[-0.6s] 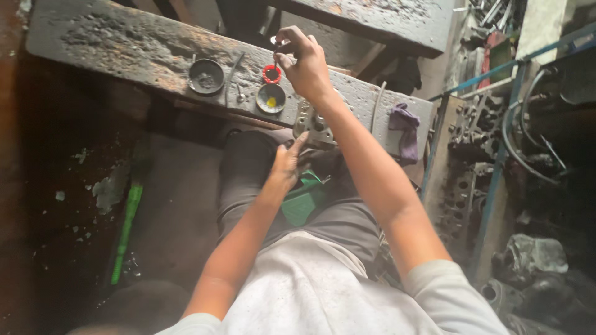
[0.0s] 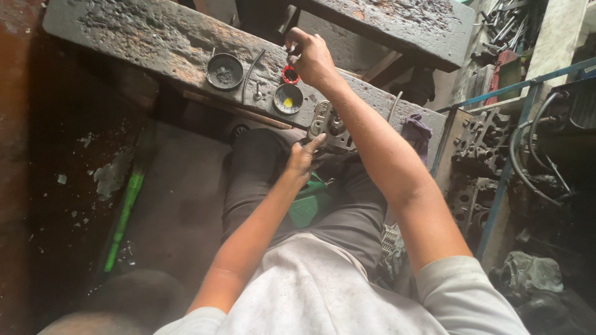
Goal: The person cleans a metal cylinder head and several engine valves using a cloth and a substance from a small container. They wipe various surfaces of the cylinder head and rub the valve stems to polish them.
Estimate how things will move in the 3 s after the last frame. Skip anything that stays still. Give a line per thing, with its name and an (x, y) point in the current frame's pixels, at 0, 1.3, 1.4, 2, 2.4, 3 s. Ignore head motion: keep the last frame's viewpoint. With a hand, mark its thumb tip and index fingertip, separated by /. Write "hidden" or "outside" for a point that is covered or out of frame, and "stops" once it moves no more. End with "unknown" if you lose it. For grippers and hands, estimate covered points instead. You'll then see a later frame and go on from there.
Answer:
metal engine valve: (290, 49) (369, 141) (365, 140) hidden hidden hidden
right hand: (292, 59)/(291, 47) (357, 135)/(367, 133) (353, 134)/(362, 132) (348, 142)/(350, 124) (354, 146)/(355, 122) (353, 149)/(364, 116)

